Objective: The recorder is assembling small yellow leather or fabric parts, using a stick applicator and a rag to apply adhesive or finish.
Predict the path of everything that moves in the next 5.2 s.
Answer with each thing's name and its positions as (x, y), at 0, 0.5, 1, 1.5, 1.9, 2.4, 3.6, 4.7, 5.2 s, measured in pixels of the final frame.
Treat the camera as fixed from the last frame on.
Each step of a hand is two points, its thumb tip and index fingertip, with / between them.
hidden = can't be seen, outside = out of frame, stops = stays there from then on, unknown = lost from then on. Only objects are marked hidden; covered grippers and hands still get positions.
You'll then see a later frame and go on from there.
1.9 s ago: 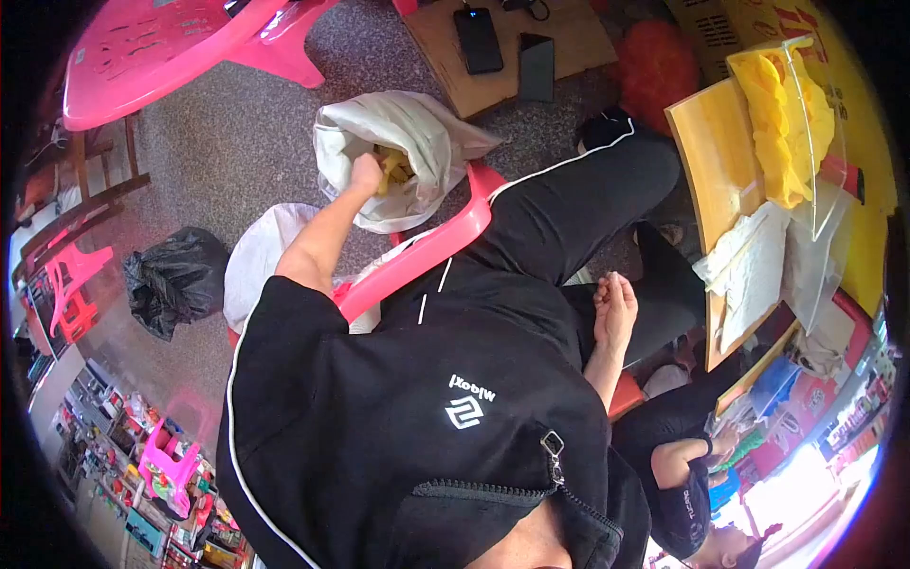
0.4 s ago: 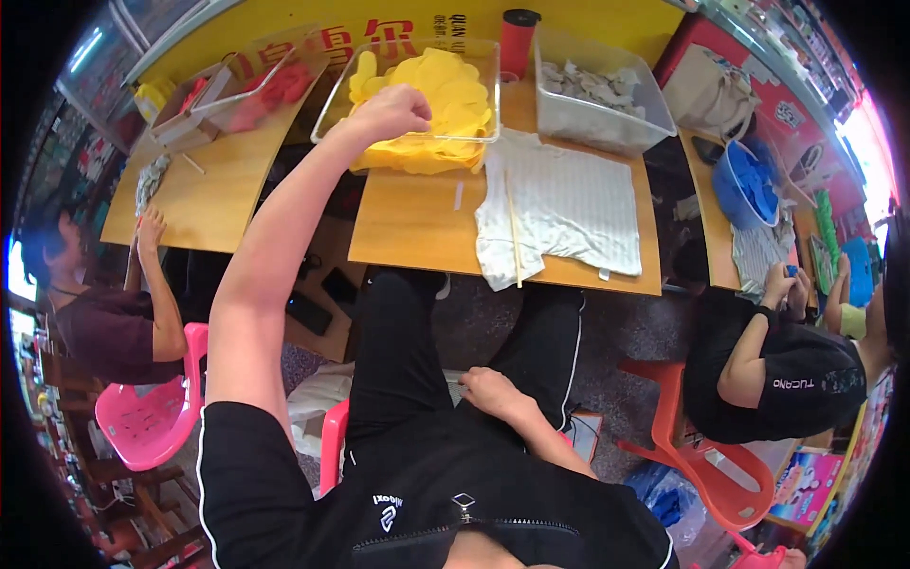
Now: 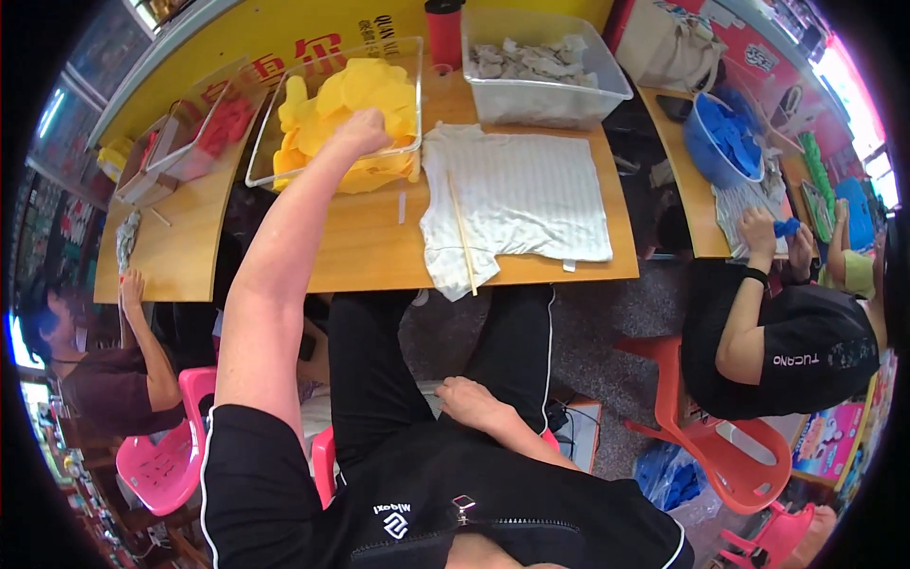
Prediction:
yellow fabric piece: hidden (330, 177) (362, 326) (365, 320) (365, 315) (370, 311) (357, 324) (375, 310) (386, 344)
bunch of grey fabric scraps: hidden hidden (553, 80) (564, 78) (568, 42) (544, 196) (516, 187) (516, 187) hidden
bunch of grey fabric scraps: hidden hidden hidden hidden hidden hidden (508, 77) (537, 181) hidden
left hand: (394, 139)/(373, 136) (330, 196)/(335, 175) (359, 339)/(367, 331) (363, 335)/(372, 326) (363, 331)/(373, 320) (369, 327)/(377, 318) (356, 337)/(366, 326) (373, 328)/(380, 318) (382, 347)/(390, 337)
right hand: (445, 399)/(445, 394) (593, 178)/(589, 161) (570, 117)/(562, 78) (574, 83)/(574, 69) (590, 33)/(587, 28) (569, 200)/(556, 177) (517, 91)/(507, 83) (552, 186)/(536, 172) (430, 292)/(431, 286)

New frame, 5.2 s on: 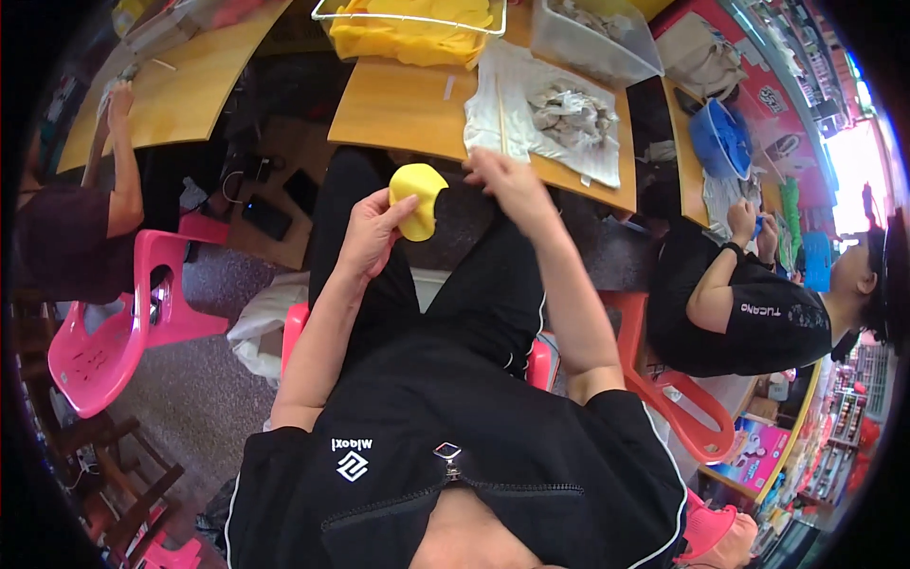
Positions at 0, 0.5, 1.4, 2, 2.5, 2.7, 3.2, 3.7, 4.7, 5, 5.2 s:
yellow fabric piece: (417, 196) (440, 250) (425, 244) (419, 232) (423, 228) (422, 230) (419, 238) (411, 238) (413, 229) (420, 231) (422, 237)
left hand: (413, 197)/(420, 192) (427, 242)/(431, 238) (424, 245)/(415, 250) (413, 234)/(414, 236) (417, 235)/(419, 226) (412, 232)/(416, 225) (416, 235)/(419, 228) (411, 227)/(415, 216) (412, 230)/(413, 221) (418, 235)/(420, 227) (420, 238)/(428, 239)
right hand: (476, 156)/(468, 158) (455, 231)/(452, 225) (429, 243)/(428, 238) (438, 245)/(439, 234) (429, 245)/(433, 236) (420, 253)/(430, 242) (417, 254)/(419, 248) (418, 249)/(420, 238) (428, 229)/(430, 229) stops

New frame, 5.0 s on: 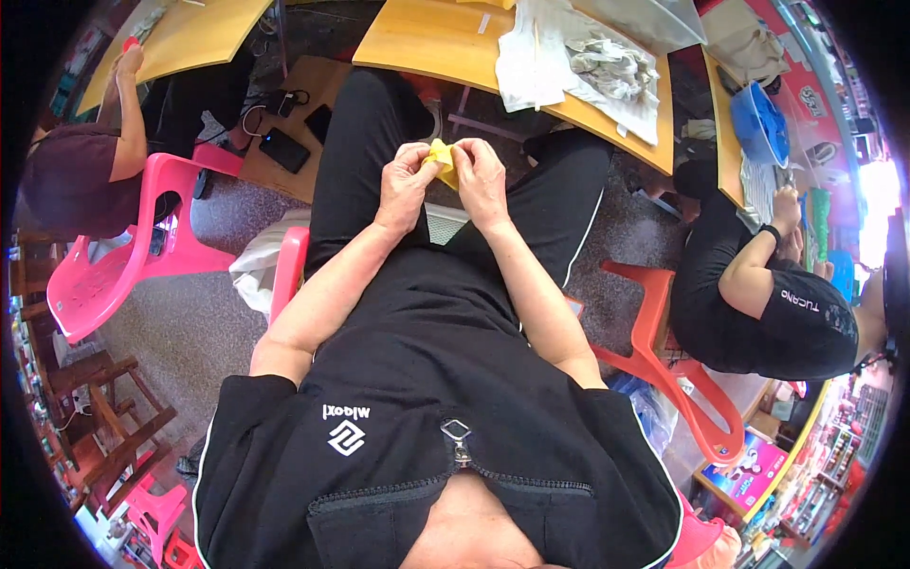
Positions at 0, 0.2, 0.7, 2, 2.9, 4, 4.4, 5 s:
yellow fabric piece: (441, 158) (442, 165) (430, 170) (434, 155) (420, 146) (419, 156) (415, 142) (419, 151)
left hand: (439, 162)/(441, 154) (440, 165)/(449, 167) (418, 148)/(426, 143) (426, 160)/(427, 148) (421, 145)/(420, 139) (427, 153)/(432, 139) (420, 141)/(422, 131) (423, 142)/(431, 133)
right hand: (458, 149)/(459, 148) (456, 155)/(455, 153) (435, 166)/(436, 161) (450, 156)/(453, 166) (429, 164)/(421, 174) (416, 170)/(414, 179) (442, 155)/(438, 152) (437, 163)/(440, 156)

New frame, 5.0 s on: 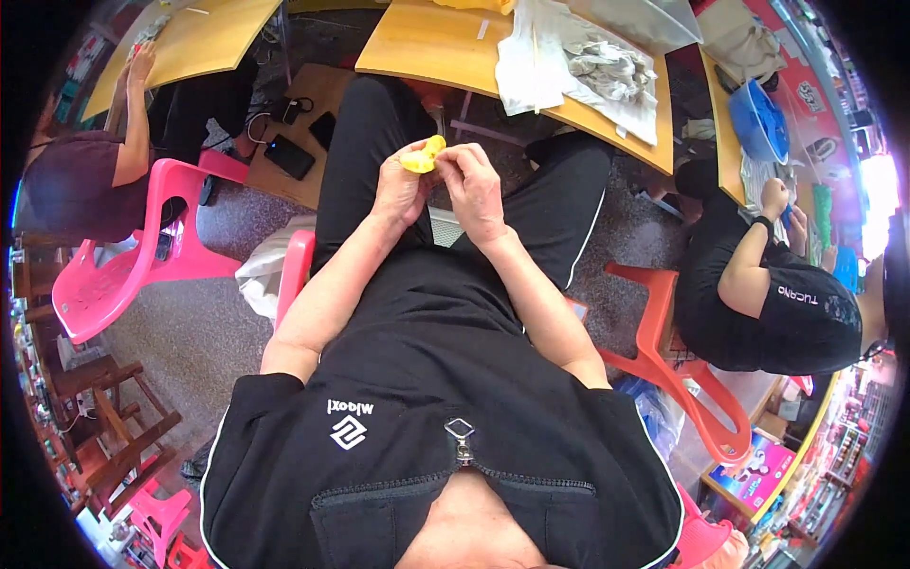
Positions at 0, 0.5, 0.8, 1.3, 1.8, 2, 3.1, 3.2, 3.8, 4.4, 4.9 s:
yellow fabric piece: (422, 155) (445, 151) (428, 145) (428, 149) (435, 150) (438, 155) (445, 163) (439, 160) (441, 171) (435, 135) (422, 119)
wooden stick: (537, 68) (537, 68) (537, 68) (537, 68) (537, 68) (537, 68) (537, 68) (537, 68) (537, 68) (534, 54) (500, 124)
left hand: (427, 147)/(434, 138) (441, 162)/(455, 156) (428, 148)/(440, 152) (420, 145)/(427, 148) (412, 138)/(406, 137) (413, 135)/(398, 144) (416, 141)/(422, 136) (409, 137)/(415, 131) (432, 152)/(440, 149) (415, 118)/(431, 117) (396, 102)/(414, 99)
right hand: (440, 167)/(443, 160) (456, 153)/(449, 153) (460, 152)/(461, 144) (455, 159)/(456, 154) (465, 150)/(463, 150) (469, 148)/(467, 148) (460, 158)/(457, 154) (456, 159)/(454, 156) (454, 160)/(455, 158) (530, 72)/(542, 64) (527, 160)/(520, 153)

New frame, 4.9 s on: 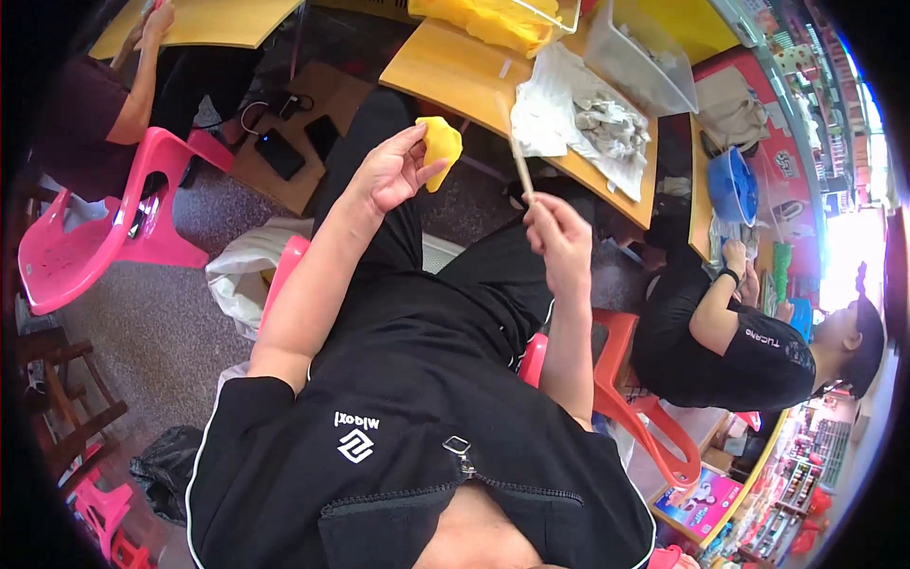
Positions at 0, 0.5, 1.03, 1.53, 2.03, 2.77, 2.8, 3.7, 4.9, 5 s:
yellow fabric piece: (441, 148) (443, 152) (441, 152) (439, 162) (431, 167) (433, 168) (433, 168) (425, 179) (414, 168) (416, 168)
wooden stick: (522, 171) (491, 200) (466, 191) (459, 200) (450, 202) (453, 203) (453, 204) (446, 211) (445, 199) (445, 201)
left hand: (419, 126)/(436, 126) (423, 129)/(438, 130) (432, 135)/(446, 145) (432, 142)/(447, 154) (415, 139)/(433, 144) (425, 146)/(438, 150) (427, 149)/(438, 152) (428, 160)/(433, 167) (399, 138)/(415, 146) (404, 139)/(418, 148)
right hand: (536, 206)/(528, 198) (520, 244)/(517, 234) (480, 211)/(469, 211) (468, 213)/(458, 221) (458, 211)/(450, 224) (462, 210)/(455, 232) stops

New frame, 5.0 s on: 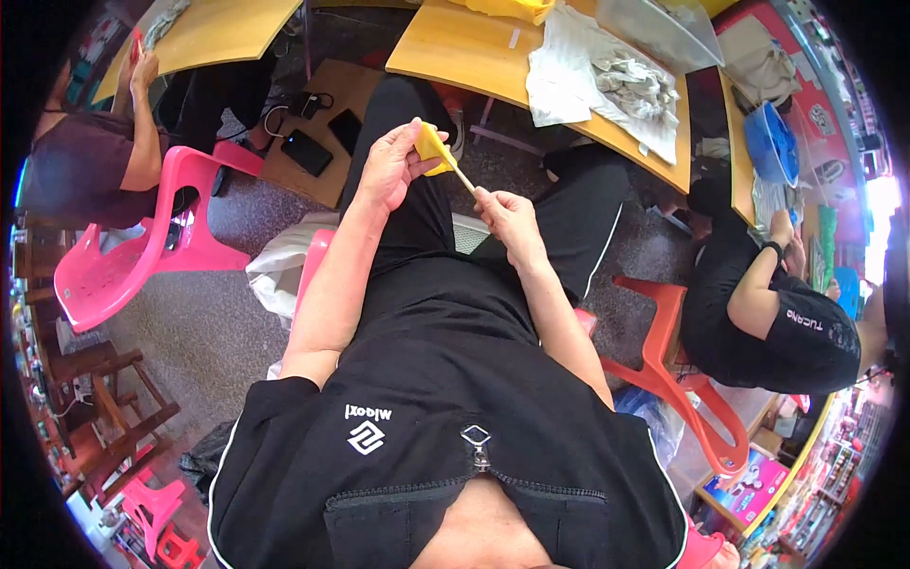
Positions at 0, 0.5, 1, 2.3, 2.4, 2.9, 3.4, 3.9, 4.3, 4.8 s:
yellow fabric piece: (432, 148) (442, 156) (446, 138) (437, 138) (432, 142) (441, 146) (439, 149) (461, 129) (478, 118) (450, 140)
wooden stick: (464, 178) (462, 187) (468, 176) (462, 174) (457, 177) (468, 170) (462, 182) (481, 162) (493, 159) (476, 173)
left hand: (415, 121)/(431, 128) (428, 129)/(436, 131) (417, 138)/(427, 133) (420, 116)/(438, 112) (415, 117)/(433, 116) (435, 128)/(443, 128) (431, 131)/(443, 132) (420, 120)/(432, 116) (420, 97)/(427, 75) (427, 102)/(436, 100)
right hand: (479, 190)/(476, 211) (472, 200)/(475, 196) (471, 197)/(465, 200) (474, 195)/(464, 198) (470, 197)/(460, 200) (480, 193)/(478, 193) (471, 197)/(464, 201) (485, 189)/(477, 194) (500, 181)/(490, 183) (489, 191)/(475, 195)

